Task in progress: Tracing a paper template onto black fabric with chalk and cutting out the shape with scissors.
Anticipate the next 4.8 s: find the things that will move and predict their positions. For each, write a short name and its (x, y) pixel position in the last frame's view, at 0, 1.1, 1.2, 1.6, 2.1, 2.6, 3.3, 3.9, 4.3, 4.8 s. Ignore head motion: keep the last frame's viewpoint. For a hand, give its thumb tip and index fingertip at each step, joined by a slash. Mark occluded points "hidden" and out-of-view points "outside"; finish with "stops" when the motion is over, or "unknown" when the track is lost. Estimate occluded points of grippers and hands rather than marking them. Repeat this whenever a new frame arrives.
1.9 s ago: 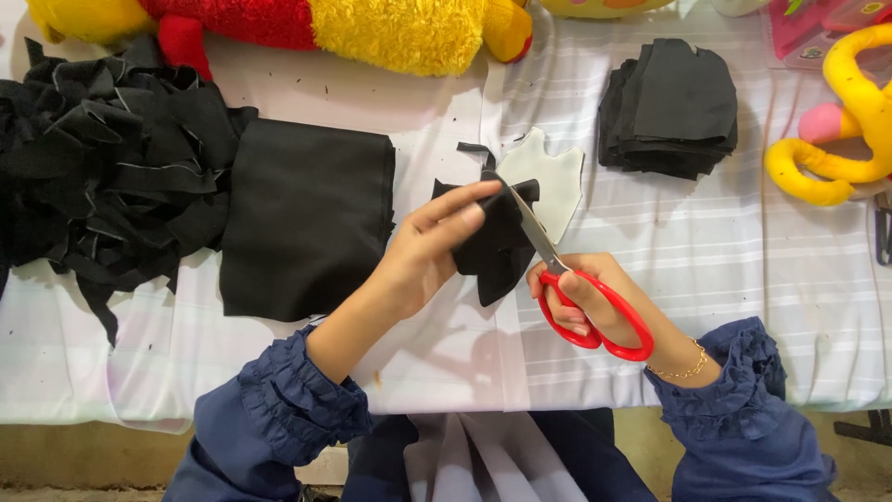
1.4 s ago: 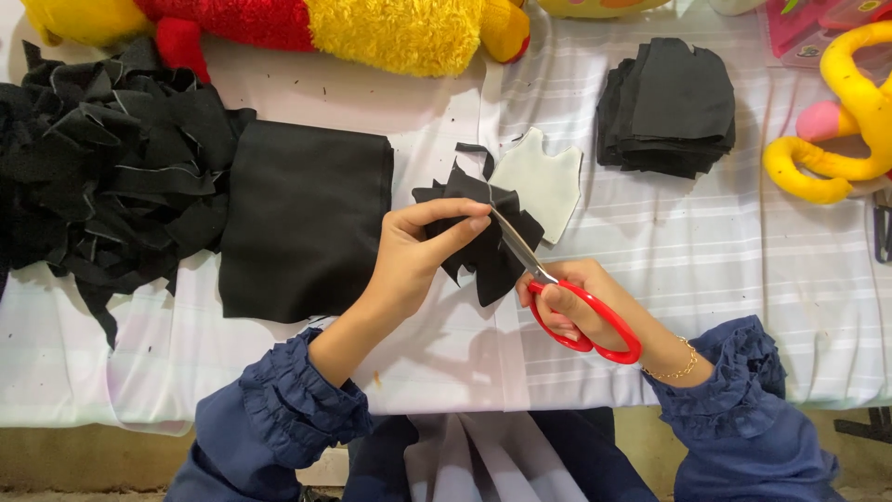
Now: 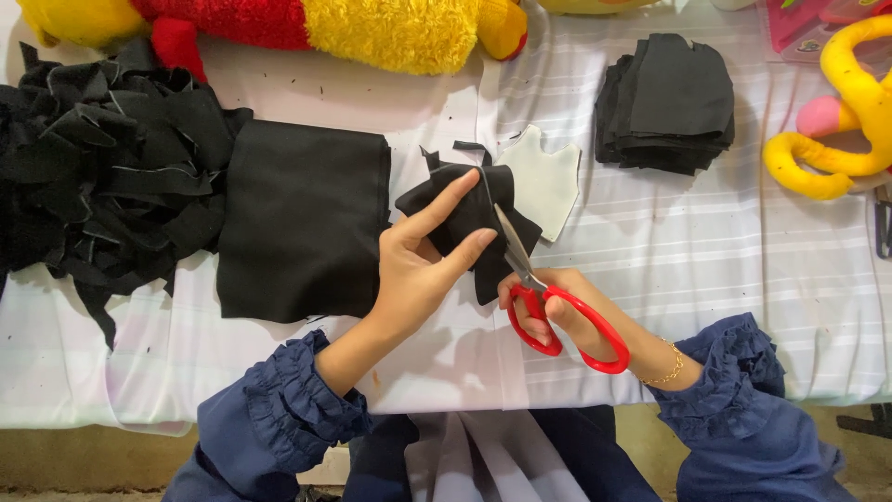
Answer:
red-handled scissors: (538, 293) (544, 283) (545, 283) (546, 285) (551, 282) (542, 285) (555, 283) stops
black fabric cutout: (460, 215) (475, 226) (476, 226) (485, 234) (494, 234) (451, 216) (444, 220) (453, 230) stops
left hand: (488, 235)/(466, 172) (510, 254)/(475, 176) (507, 252)/(472, 176) (517, 262)/(491, 185) (524, 273)/(499, 190) (471, 217)/(468, 172) (481, 218)/(480, 187) (491, 239)/(494, 196) (484, 243)/(495, 187) (483, 242)/(486, 174)
right hand: (547, 307)/(502, 315) (531, 276)/(526, 309) (532, 276)/(525, 309) (543, 290)/(531, 323) (540, 278)/(540, 320) (535, 295)/(514, 314) (546, 295)/(522, 311) (543, 298)/(540, 315) (541, 293)/(539, 315) (542, 280)/(544, 312)

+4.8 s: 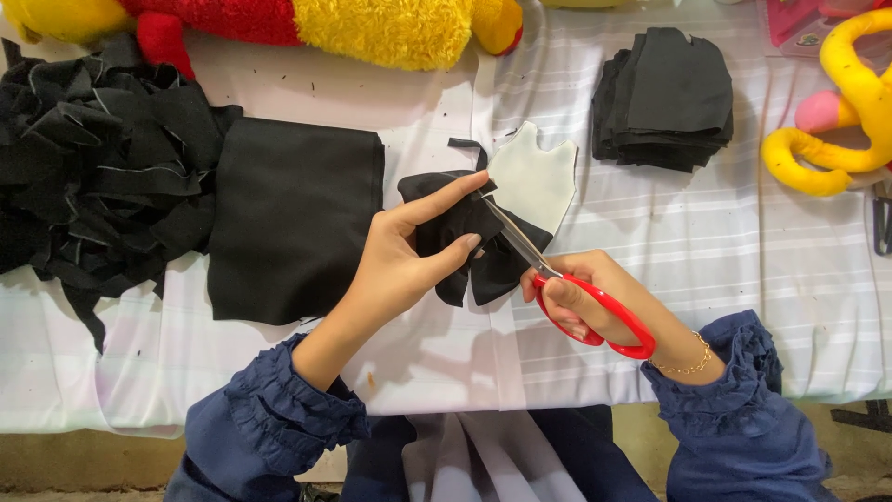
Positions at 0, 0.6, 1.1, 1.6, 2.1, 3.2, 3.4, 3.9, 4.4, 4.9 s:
black fabric cutout: (446, 229) (445, 226) (450, 227) (455, 237) (459, 238) (455, 238) (456, 239) (467, 256) stops
left hand: (478, 243)/(480, 173) (478, 240)/(478, 165) (467, 229)/(469, 161) (478, 249)/(487, 172) (480, 252)/(491, 175) (478, 249)/(484, 168) (476, 250)/(483, 166) (475, 232)/(483, 170) (488, 251)/(480, 152) (489, 251)/(469, 146)
right hand: (538, 281)/(541, 313) (536, 277)/(538, 311) (545, 310)/(524, 326) (544, 304)/(519, 312) (535, 307)/(537, 329) (532, 290)/(534, 317) (532, 286)/(533, 317) (541, 292)/(530, 327) (529, 304)/(543, 328) (533, 280)/(567, 327)

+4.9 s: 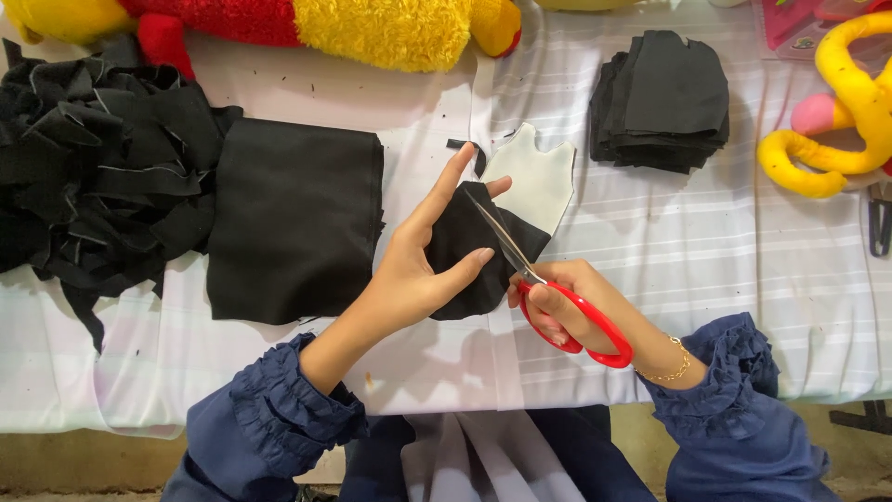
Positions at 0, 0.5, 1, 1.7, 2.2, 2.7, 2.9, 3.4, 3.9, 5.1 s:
red-handled scissors: (539, 287) (540, 286) (537, 288) (537, 287) (542, 278) (533, 265) (537, 272) stops
black fabric cutout: (464, 248) (462, 249) (466, 274) (476, 285) (472, 282) (434, 229) (460, 268) (613, 172) (664, 74) (674, 91)
left hand: (486, 250)/(467, 146) (485, 251)/(466, 147) (472, 232)/(412, 134) (484, 250)/(422, 144) (479, 243)/(412, 143) (457, 201)/(473, 190) (514, 287)/(523, 272) (487, 237)/(501, 220) (485, 241)/(501, 212) (470, 238)/(500, 224)
right hand: (530, 279)/(564, 326) (521, 281)/(521, 318) (542, 287)/(516, 316) (524, 283)/(548, 322) (508, 280)/(513, 291) (539, 289)/(538, 246) (514, 284)/(517, 226) (652, 150)/(656, 112) (704, 72)/(686, 79) (746, 138)/(728, 137)

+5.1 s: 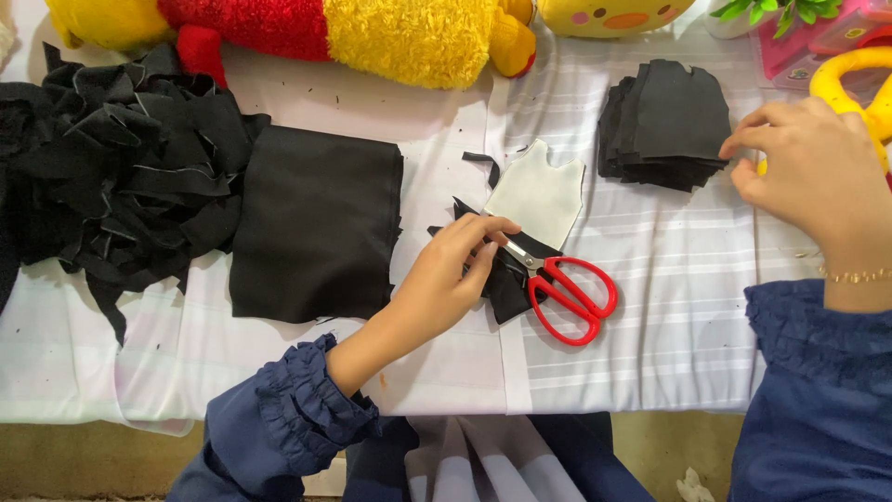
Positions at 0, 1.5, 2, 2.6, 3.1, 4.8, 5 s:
large black fabric offcut: (505, 282) (502, 282) (479, 307) (494, 263) (486, 291) hidden hidden
left hand: (487, 246)/(516, 234) (532, 303)/(517, 218) (469, 264)/(482, 255) (462, 251)/(470, 242) (488, 269)/(495, 178) unknown
right hand: (746, 162)/(729, 160) (543, 283)/(530, 277) (546, 277)/(536, 268) (489, 214)/(488, 185) (504, 245)/(486, 247) (587, 255)/(572, 246) (578, 241)/(564, 233)

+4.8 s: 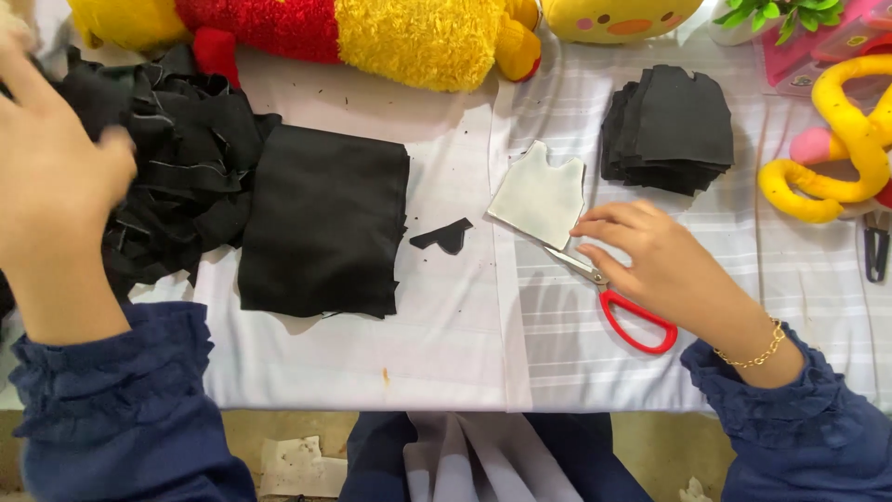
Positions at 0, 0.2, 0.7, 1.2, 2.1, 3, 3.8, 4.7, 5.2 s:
long black fabric sheet: (325, 220) (325, 220) (325, 220) (325, 220) (326, 215) (375, 99) (528, 96) (520, 71) (491, 210)
right hand: (590, 252)/(575, 243) (580, 239)/(567, 231) (625, 256)/(626, 250) (610, 237)/(631, 249) (558, 268)/(563, 254) (455, 109)/(403, 43) (587, 16)/(614, 42) outside (561, 292)/(535, 279)

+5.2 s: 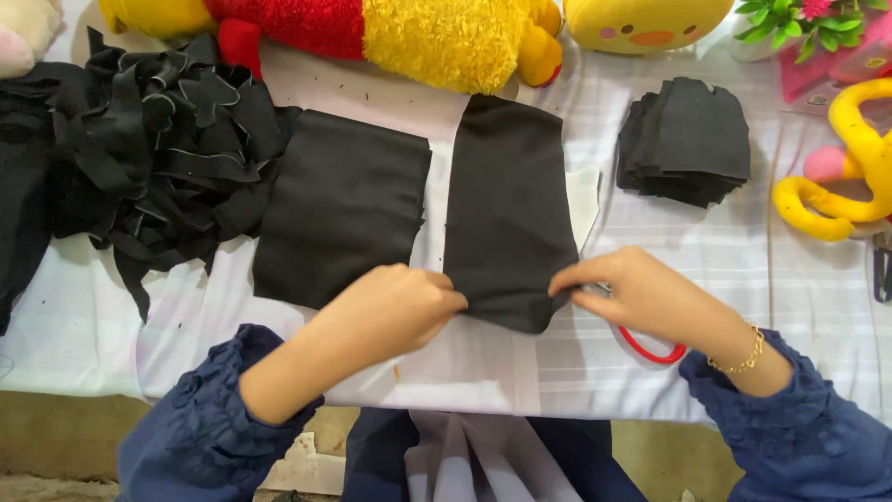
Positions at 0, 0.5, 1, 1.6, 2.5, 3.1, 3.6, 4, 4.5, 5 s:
white paper template: (583, 202) (583, 202) (575, 198) (630, 124) (519, 318) (524, 317) (527, 317) stops
long black fabric sheet: (509, 212) (514, 237) (516, 236) (515, 242) (512, 233) stops
yellow-green tailor's chalk: hidden hidden hidden (571, 197) (571, 197) (571, 199) (584, 191) (568, 223) (584, 239) (556, 252)
left hand: (438, 311)/(448, 314) (515, 335)/(516, 287) (525, 330)/(521, 239) (533, 338)/(528, 242) (495, 290)/(504, 274) (502, 350)/(510, 300) (502, 367)/(507, 302) (520, 361)/(517, 305) (520, 354)/(533, 304) (525, 350)/(546, 301)
right hand: (575, 297)/(549, 283) (577, 217)/(583, 182) (553, 211)/(560, 143) (673, 101)/(678, 79) (542, 282)/(545, 249) (560, 224)/(575, 191) (596, 188)/(590, 174) (581, 225)/(595, 168) (588, 237)/(578, 224) (553, 254)/(555, 246)

